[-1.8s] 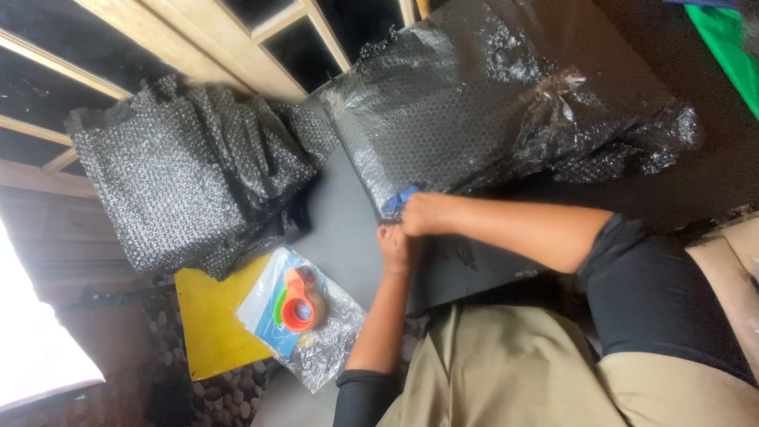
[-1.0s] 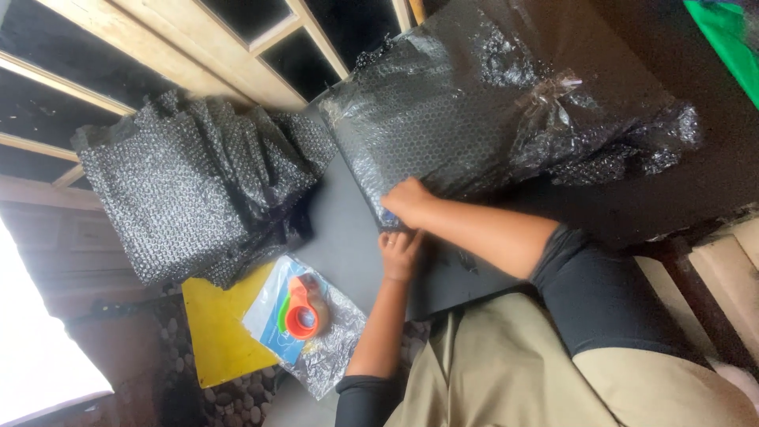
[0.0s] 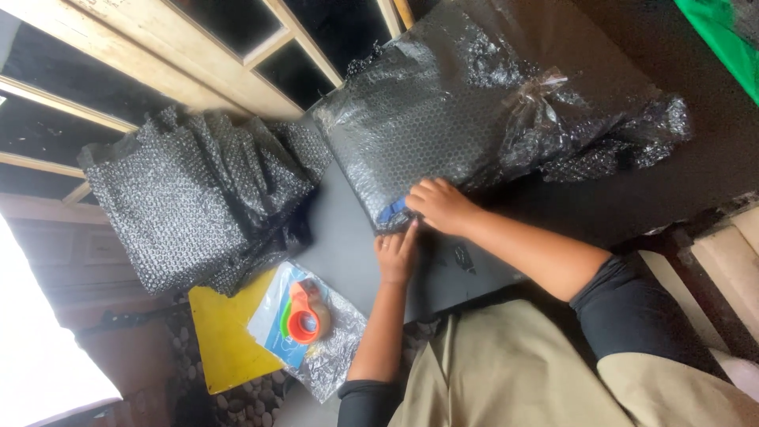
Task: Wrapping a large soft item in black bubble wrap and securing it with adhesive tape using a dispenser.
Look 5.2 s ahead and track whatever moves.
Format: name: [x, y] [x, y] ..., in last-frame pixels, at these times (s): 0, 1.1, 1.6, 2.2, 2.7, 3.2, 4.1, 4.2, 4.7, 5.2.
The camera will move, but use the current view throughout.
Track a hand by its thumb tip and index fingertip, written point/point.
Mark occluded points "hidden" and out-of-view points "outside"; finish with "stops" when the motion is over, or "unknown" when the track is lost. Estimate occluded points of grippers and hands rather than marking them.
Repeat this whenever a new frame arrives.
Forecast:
large black bubble-wrapped package: [486, 109] [506, 110] [490, 106] [502, 88] [497, 94] [502, 88] [483, 97] [481, 100] [480, 107] [480, 108]
left hand: [410, 234]/[417, 222] [485, 253]/[483, 242] [588, 157]/[611, 136] [618, 144]/[625, 139] [613, 129]/[610, 133] [616, 125]/[610, 123] [506, 290]/[495, 293] [518, 283]/[506, 285] [528, 280]/[510, 282] [533, 285]/[530, 288]
right hand: [429, 217]/[415, 206] [640, 193]/[650, 180] [640, 143]/[653, 140] [631, 141]/[619, 122] [622, 150]/[620, 125] [628, 119]/[632, 114] [606, 119]/[625, 97] [605, 121]/[624, 97] stops

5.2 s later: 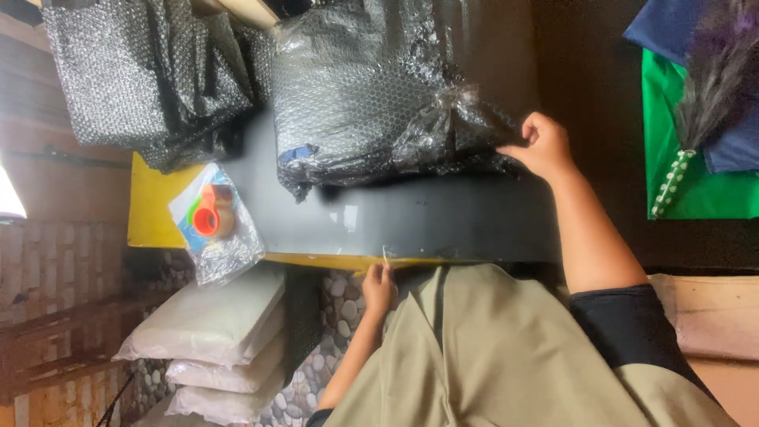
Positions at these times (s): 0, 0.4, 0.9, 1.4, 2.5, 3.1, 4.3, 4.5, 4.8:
large black bubble-wrapped package: [401, 88] [396, 80] [393, 80] [398, 82] [414, 77] [424, 89] [422, 117] stops
feather duster with green handle: [707, 97] [707, 97] [707, 97] [707, 97] [707, 97] [707, 97] [345, 176] [331, 38] [326, 161]
piece of clear adhesive tape: [387, 257] [426, 246] [480, 158] [475, 153] hidden hidden hidden hidden hidden
left hand: [388, 267]/[388, 268] [428, 265]/[421, 260] [488, 168]/[477, 166] [475, 161]/[472, 163] [351, 189]/[346, 183] [312, 155]/[291, 158] [250, 249]/[249, 259] [237, 252]/[242, 274] [246, 257]/[241, 269]
right hand: [500, 151]/[526, 138] [497, 149]/[522, 134] [504, 152]/[527, 137] [510, 152]/[527, 139] [484, 161]/[488, 142] [545, 158]/[564, 153] [438, 142]/[427, 126] [421, 81]/[421, 69] [418, 132]/[414, 123]

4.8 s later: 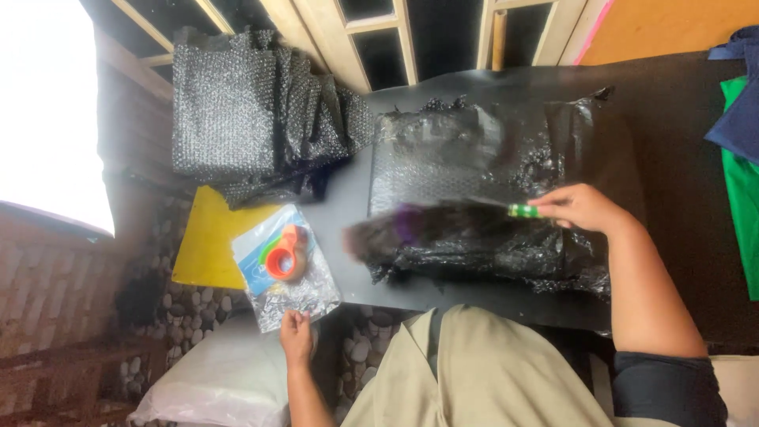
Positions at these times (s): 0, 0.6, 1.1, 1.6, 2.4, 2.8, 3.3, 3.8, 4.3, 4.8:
large black bubble-wrapped package: [492, 192] [492, 192] [492, 192] [492, 192] [492, 192] [492, 192] [492, 192] [492, 192] [522, 232] [489, 197]
feather duster with green handle: [445, 225] [460, 161] [584, 160] [592, 148] [577, 243] [614, 208] [635, 188] [728, 199] outside outside
left hand: [309, 309]/[301, 322] [335, 250]/[328, 245] [433, 228]/[415, 202] [440, 230]/[420, 203] [435, 225]/[416, 198] [437, 224]/[418, 198] [437, 224]/[418, 199] [352, 234]/[362, 230] [278, 257]/[315, 229] [398, 240]/[366, 214]
right hand: [542, 213]/[535, 203] [547, 197]/[546, 188] [649, 238]/[651, 230] [662, 228]/[663, 219] [710, 299]/[697, 287] [723, 309]/[714, 291] [726, 292]/[718, 273] [709, 288]/[715, 284] outside [621, 237]/[639, 221]

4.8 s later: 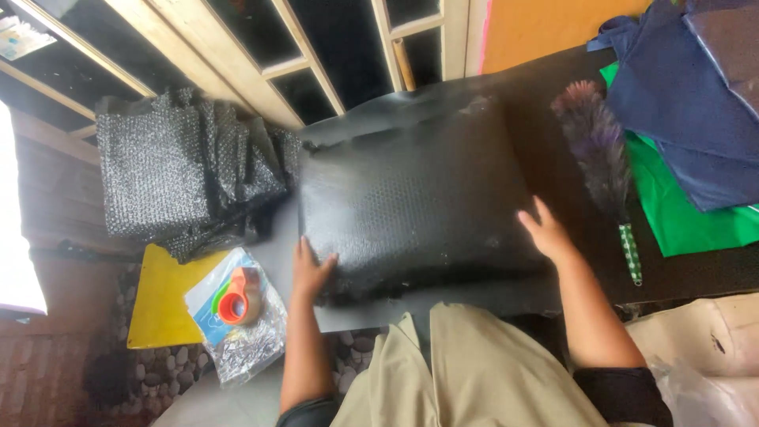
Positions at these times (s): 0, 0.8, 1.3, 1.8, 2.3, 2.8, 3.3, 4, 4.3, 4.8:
feather duster with green handle: [602, 168] [409, 140] [381, 156] [366, 161] [398, 137] [484, 129] [461, 125] [444, 196] [556, 143] [547, 132]
left hand: [334, 257]/[302, 239] [299, 259]/[283, 253] [234, 331]/[232, 326] [224, 316]/[222, 310] [300, 259]/[291, 247] [353, 236]/[338, 215] [355, 240]/[340, 218] [352, 235]/[337, 214] [354, 236]/[338, 214] [318, 233]/[295, 229]
right hand: [522, 215]/[536, 198] [486, 230]/[492, 210] [445, 216]/[450, 202] [431, 213]/[432, 202] [447, 199]/[459, 189] [524, 201]/[533, 189] [511, 192]/[520, 177] [563, 230]/[552, 218] [603, 217]/[603, 210] [602, 215]/[603, 204]

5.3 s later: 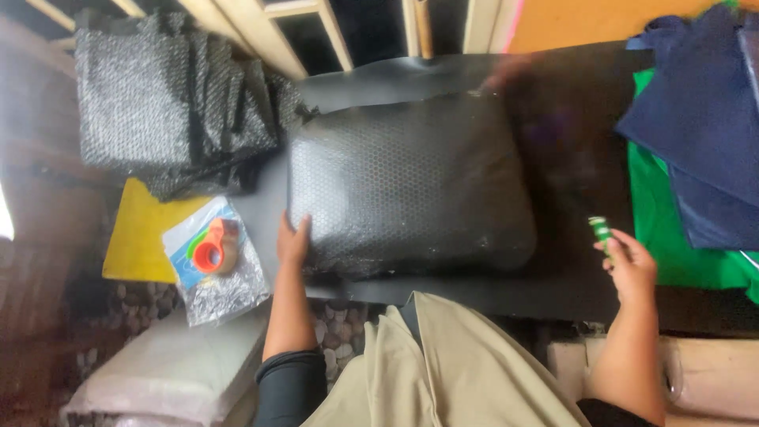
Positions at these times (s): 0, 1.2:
large black bubble-wrapped package: [409, 186] [335, 386]
feather duster with green handle: [563, 154] [577, 294]
left hand: [307, 218]/[283, 213] outside
right hand: [611, 243]/[613, 231] [386, 320]/[385, 284]

